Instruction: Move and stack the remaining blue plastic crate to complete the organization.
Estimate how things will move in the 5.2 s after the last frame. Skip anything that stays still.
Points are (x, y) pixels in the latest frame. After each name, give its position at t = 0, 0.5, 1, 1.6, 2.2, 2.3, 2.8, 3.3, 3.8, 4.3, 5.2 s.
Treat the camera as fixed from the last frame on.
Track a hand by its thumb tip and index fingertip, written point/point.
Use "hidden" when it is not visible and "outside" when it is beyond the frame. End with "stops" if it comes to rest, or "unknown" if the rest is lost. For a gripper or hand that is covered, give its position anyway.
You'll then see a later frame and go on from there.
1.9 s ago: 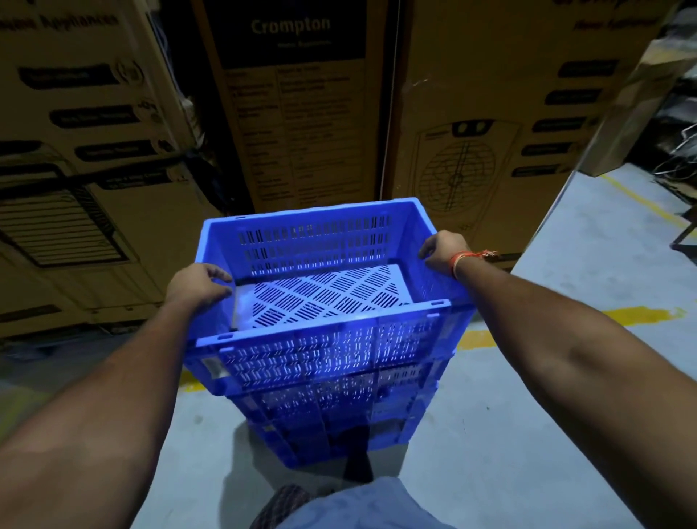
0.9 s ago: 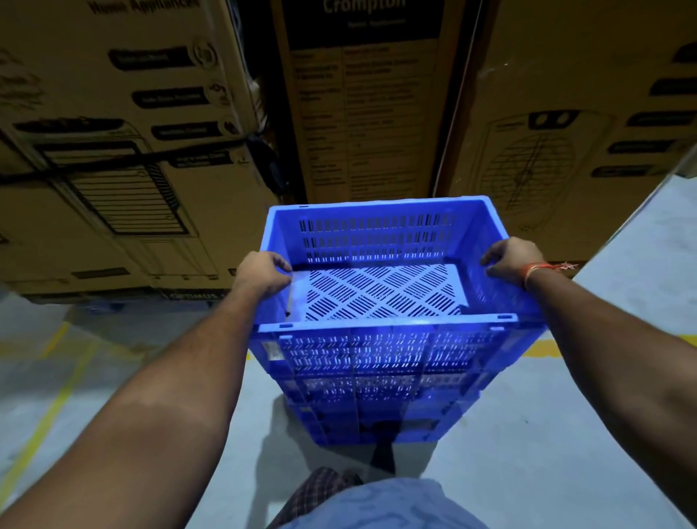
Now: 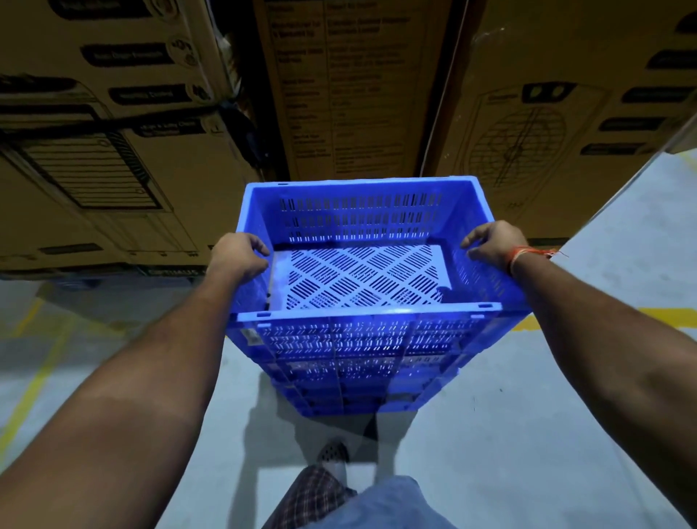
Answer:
blue plastic crate with white label: (365, 278) (363, 279) (365, 279) (399, 266) stops
left hand: (261, 265)/(264, 260) (260, 262)/(265, 258) (267, 257)/(261, 244) (499, 263)/(509, 253) outside outside outside outside outside outside outside
right hand: (471, 256)/(466, 250) (471, 256)/(467, 250) (472, 246)/(478, 230) (612, 342)/(613, 326) outside outside outside outside outside outside outside

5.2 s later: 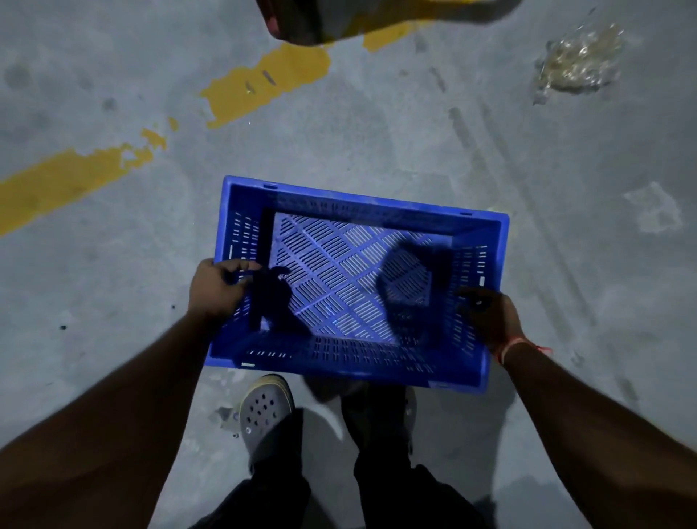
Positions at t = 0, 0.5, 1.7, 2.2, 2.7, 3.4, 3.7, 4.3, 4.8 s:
blue perforated plastic crate: (357, 284) (356, 326) hidden hidden hidden hidden hidden hidden hidden
left hand: (249, 282)/(259, 268) (96, 354)/(106, 319) unknown
right hand: (459, 312)/(456, 295) (578, 337)/(566, 305) unknown

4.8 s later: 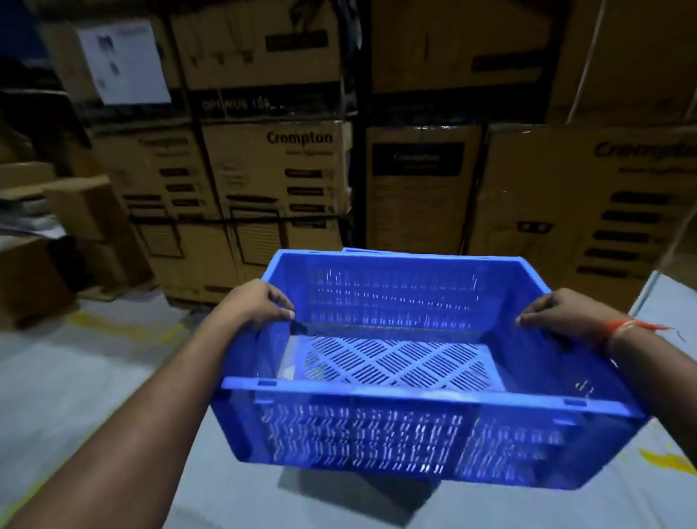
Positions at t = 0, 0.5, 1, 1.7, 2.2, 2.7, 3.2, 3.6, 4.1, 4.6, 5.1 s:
blue perforated plastic crate: (405, 365) (408, 315) (408, 264) (404, 249) stops
left hand: (292, 315)/(292, 314) (314, 268)/(313, 267) (338, 231)/(335, 231) (346, 227)/(343, 226) (342, 229)/(340, 226) (343, 232)/(342, 230) (344, 228)/(344, 228) (347, 228)/(347, 228) (346, 229)/(346, 228) stops
right hand: (523, 326)/(527, 331) (508, 287)/(512, 293) (479, 246)/(483, 249) (467, 234)/(471, 236) (463, 232)/(465, 234) (467, 235)/(467, 236) stops

